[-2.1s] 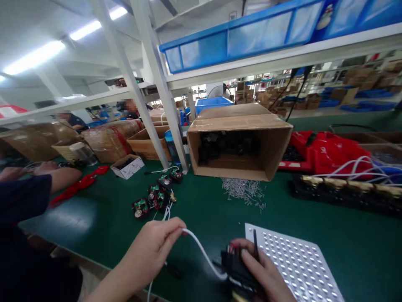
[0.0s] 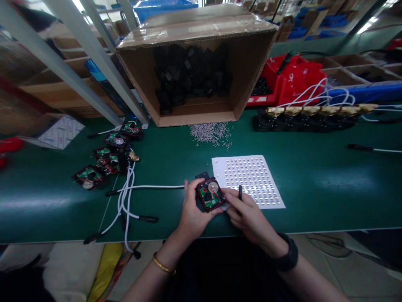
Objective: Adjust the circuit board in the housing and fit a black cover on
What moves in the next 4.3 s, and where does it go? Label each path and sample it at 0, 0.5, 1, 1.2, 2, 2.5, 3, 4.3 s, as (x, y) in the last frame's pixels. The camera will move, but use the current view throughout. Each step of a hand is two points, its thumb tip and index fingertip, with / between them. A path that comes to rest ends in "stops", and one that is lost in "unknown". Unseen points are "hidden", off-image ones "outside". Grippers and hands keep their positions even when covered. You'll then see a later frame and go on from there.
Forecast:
black housing with green circuit board and white cable: (210, 194) (211, 192) (214, 192) (208, 185) (226, 192) (226, 192) (206, 184) (204, 183)
metal tweezers: (240, 194) (238, 196) (237, 198) (248, 194) (255, 169) (256, 168) (250, 179) (234, 182)
left hand: (223, 208)/(205, 182) (211, 202)/(209, 180) (219, 208)/(213, 182) (219, 200)/(198, 171) (235, 205)/(228, 169) (233, 207)/(228, 171) (217, 200)/(200, 172) (216, 198)/(197, 169)

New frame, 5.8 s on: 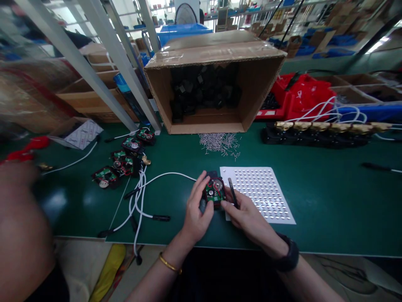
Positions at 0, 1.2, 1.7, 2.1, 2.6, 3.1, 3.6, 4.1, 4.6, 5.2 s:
metal tweezers: hidden (232, 193) (233, 193) (233, 193) (233, 194) (235, 192) (235, 190) (233, 191) (241, 189) (254, 184)
left hand: (212, 200)/(210, 178) (208, 192)/(210, 179) (212, 194)/(217, 177) (209, 196)/(215, 178) (211, 196)/(216, 180) (222, 208)/(215, 179) stops

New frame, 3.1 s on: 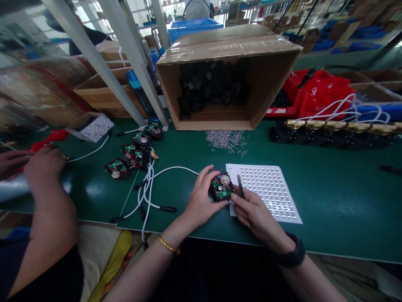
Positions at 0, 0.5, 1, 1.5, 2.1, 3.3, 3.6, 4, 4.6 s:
metal tweezers: (241, 188) (241, 186) (239, 187) (246, 185) (261, 179) (260, 166) (265, 198) (256, 202) (255, 206)
right hand: (229, 193)/(224, 185) (232, 194)/(225, 188) (233, 194)/(223, 184) (234, 192)/(229, 186) (243, 181)/(241, 180) (242, 171)/(241, 174) (245, 196)/(247, 191) (233, 197)/(236, 194) (232, 199)/(232, 199)

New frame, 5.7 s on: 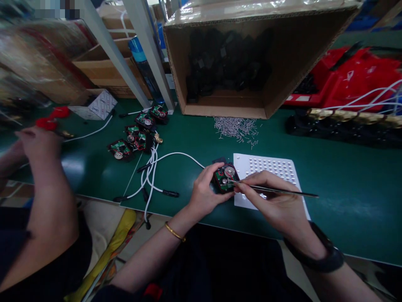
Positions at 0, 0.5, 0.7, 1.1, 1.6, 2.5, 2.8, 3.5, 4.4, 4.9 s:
black housing with green circuit board and white cable: (225, 178) (227, 177) (227, 177) (227, 177) (228, 176) (235, 173) (232, 173) (230, 171) (235, 188) (234, 189)
metal tweezers: (273, 190) (273, 178) (278, 178) (278, 180) (280, 190) (268, 213) (267, 216) (325, 175) (293, 173) (285, 176)
left hand: (234, 191)/(224, 165) (235, 192)/(226, 164) (235, 191)/(225, 163) (235, 190)/(225, 163) (236, 191)/(223, 163) (242, 183)/(236, 161) (239, 185)/(234, 160) (235, 182)/(231, 168) (242, 188)/(241, 182) (241, 189)/(240, 185)
right hand: (241, 185)/(242, 187) (249, 178)/(249, 176) (255, 175)/(253, 174) (254, 176)/(252, 176) (246, 183)/(250, 180) (245, 186)/(240, 179) (244, 185)/(238, 177) (289, 165)/(284, 165) (276, 167)/(271, 173) (264, 167)/(263, 172)

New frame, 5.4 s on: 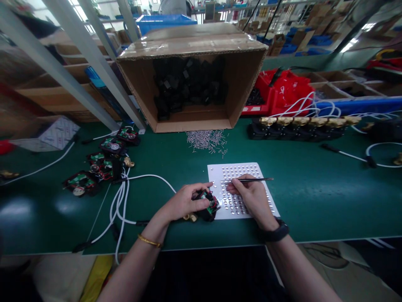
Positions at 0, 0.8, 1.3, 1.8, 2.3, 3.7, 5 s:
black housing with green circuit board and white cable: (207, 205) (207, 204) (206, 205) (195, 189) stops
metal tweezers: (249, 180) (251, 180) (251, 181) (248, 180) (229, 185) (226, 187) (228, 183)
left hand: (212, 204)/(213, 198) (212, 204)/(212, 199) (210, 217)/(212, 199) (207, 208)/(189, 178) (208, 205)/(191, 178) (207, 203)/(190, 177) (206, 203)/(193, 186)
right hand: (231, 178)/(233, 182) (233, 176)/(234, 179) (232, 177)/(234, 180) (241, 177)/(239, 177) (219, 184)/(221, 184) (214, 185)/(217, 186) (214, 182)/(216, 183)

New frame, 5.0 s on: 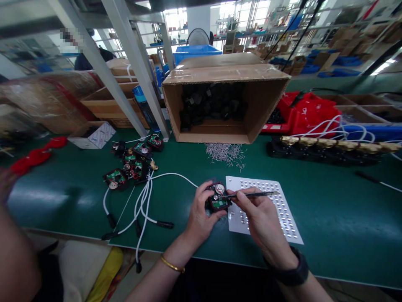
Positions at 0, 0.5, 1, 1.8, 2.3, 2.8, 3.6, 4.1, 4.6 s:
metal tweezers: (249, 195) (367, 254) (325, 232) (240, 182) (236, 179) (238, 178) (227, 121) (235, 131) (273, 162)
black plastic cover: hidden hidden hidden hidden hidden hidden hidden (228, 117) (260, 143)
left hand: (225, 212)/(215, 193) (220, 210)/(212, 196) (221, 211)/(210, 192) (223, 215)/(214, 185) stops
right hand: (236, 192)/(237, 193) (324, 234)/(303, 240) (308, 231)/(286, 277) (226, 185)/(229, 187) (224, 186)/(228, 185) (226, 183)/(230, 184) (227, 121)/(228, 128) (232, 113)/(231, 115) (270, 144)/(274, 150)

